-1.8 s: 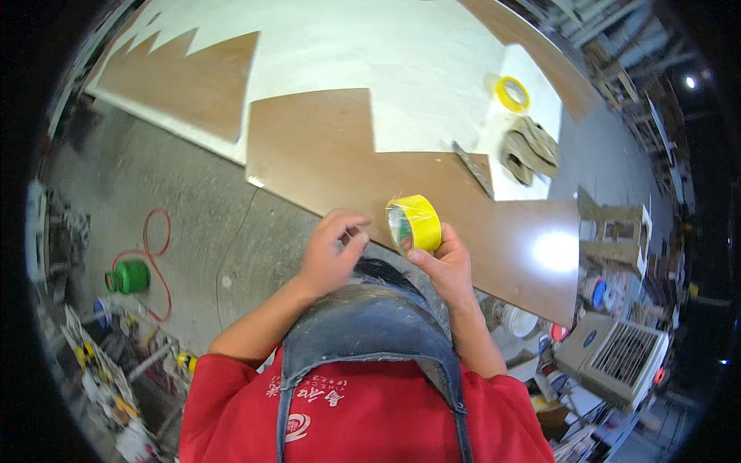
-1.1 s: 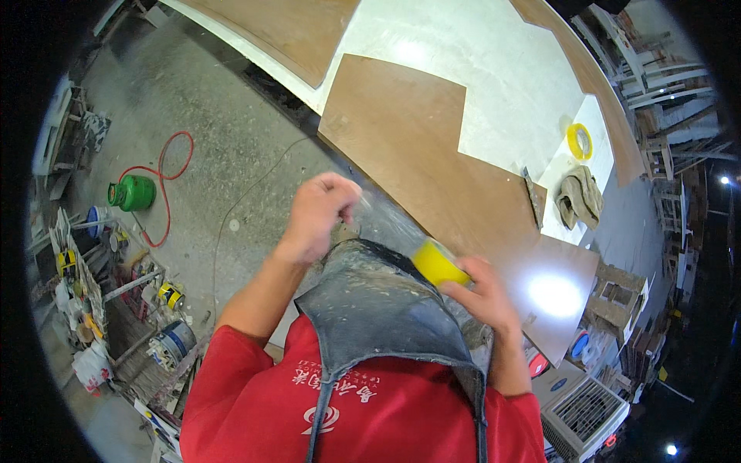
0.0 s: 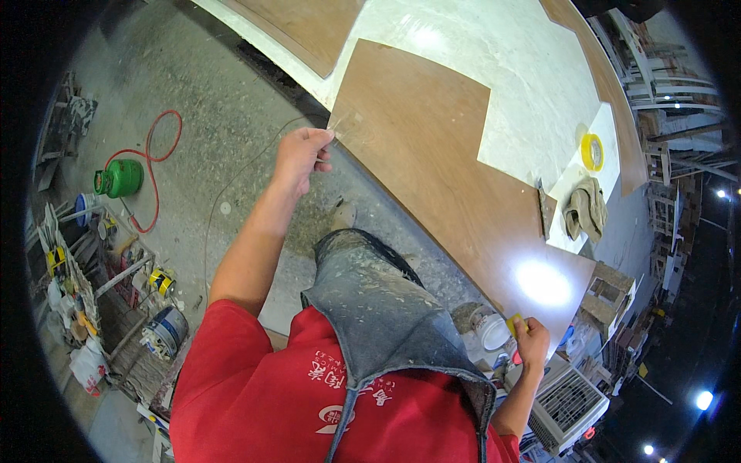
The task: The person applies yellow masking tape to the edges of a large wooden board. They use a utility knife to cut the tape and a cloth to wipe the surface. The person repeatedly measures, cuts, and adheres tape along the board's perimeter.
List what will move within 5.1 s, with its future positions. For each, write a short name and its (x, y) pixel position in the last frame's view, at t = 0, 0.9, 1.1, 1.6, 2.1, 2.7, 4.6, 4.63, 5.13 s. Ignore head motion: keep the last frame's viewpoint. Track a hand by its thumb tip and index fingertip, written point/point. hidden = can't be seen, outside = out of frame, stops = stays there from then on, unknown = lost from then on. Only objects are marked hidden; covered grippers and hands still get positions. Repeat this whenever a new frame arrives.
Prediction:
yellow roll of clear tape: (516, 325) (507, 313) (506, 312) hidden hidden hidden (535, 361) stops
left hand: (330, 133)/(329, 137) (324, 127)/(320, 135) (321, 125)/(317, 134) (315, 121)/(309, 128) (368, 181)/(352, 141) (331, 170)/(341, 123) (434, 286)/(466, 263) (436, 289)/(469, 266) (490, 342)/(513, 325)
right hand: (519, 320)/(523, 329) (507, 313)/(516, 324) (503, 310)/(513, 321) (499, 306)/(506, 313) (496, 306)/(507, 313) (499, 306)/(509, 313) (537, 362)/(535, 360) stops

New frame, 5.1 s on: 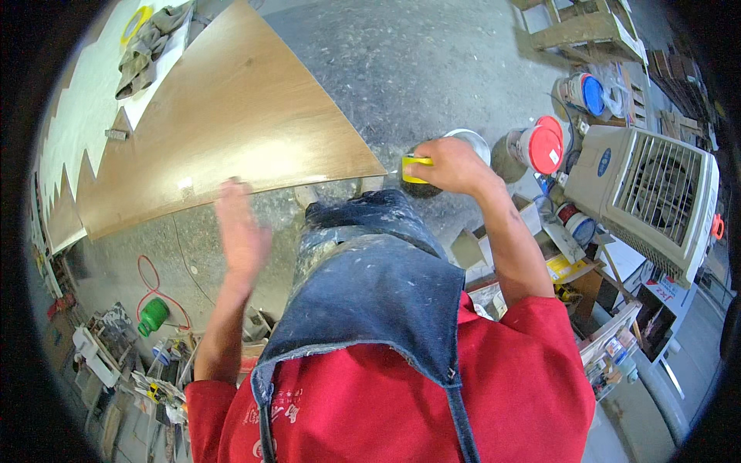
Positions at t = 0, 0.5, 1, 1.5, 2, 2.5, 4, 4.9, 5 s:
yellow roll of clear tape: (417, 169) (408, 170) (423, 180) (441, 170) (458, 161) (288, 106) (206, 121) (162, 142) (162, 142)
left hand: (261, 221)/(242, 184) (362, 199)/(376, 166) (372, 197)/(388, 166) (364, 192)/(385, 164) (294, 207)/(291, 171) (204, 216)/(183, 192) (119, 229)/(122, 217) (107, 231)/(107, 214) (105, 230)/(103, 216)
right hand: (410, 172)/(422, 163) (402, 172)/(397, 165) (401, 172)/(405, 165) (420, 166)/(426, 160) (453, 136)/(456, 135) (292, 106)/(296, 92) (214, 120)/(220, 112) (109, 222)/(108, 208) (105, 226)/(104, 213)

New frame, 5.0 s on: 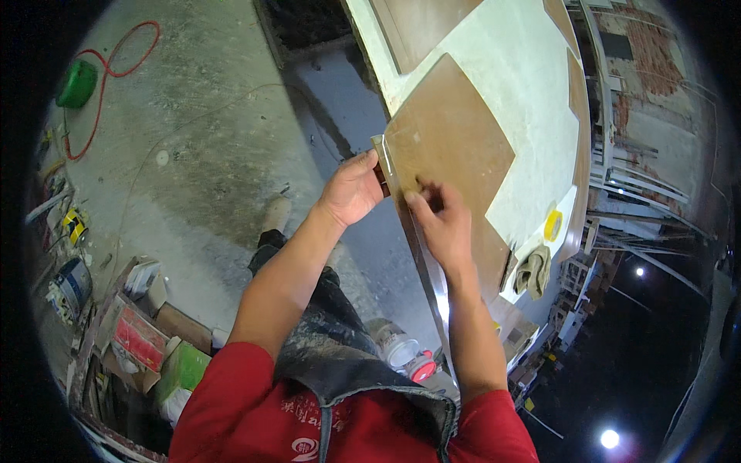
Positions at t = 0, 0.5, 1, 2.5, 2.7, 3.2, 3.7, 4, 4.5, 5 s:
left hand: (372, 147)/(398, 145) (377, 151)/(403, 145) (375, 151)/(402, 144) (400, 252)/(417, 238) (408, 283)/(426, 270) (426, 327)/(441, 313) (433, 345)/(445, 330) (442, 368)/(451, 354) (439, 364)/(452, 354) (436, 361)/(447, 355)
right hand: (411, 197)/(424, 184) (398, 166)/(418, 164) (393, 168)/(421, 172) (441, 339)/(453, 340) (439, 338)/(451, 339) (438, 338)/(446, 328) (449, 368)/(456, 364) (447, 367)/(455, 362) (451, 381)/(461, 378) (456, 387)/(463, 386)

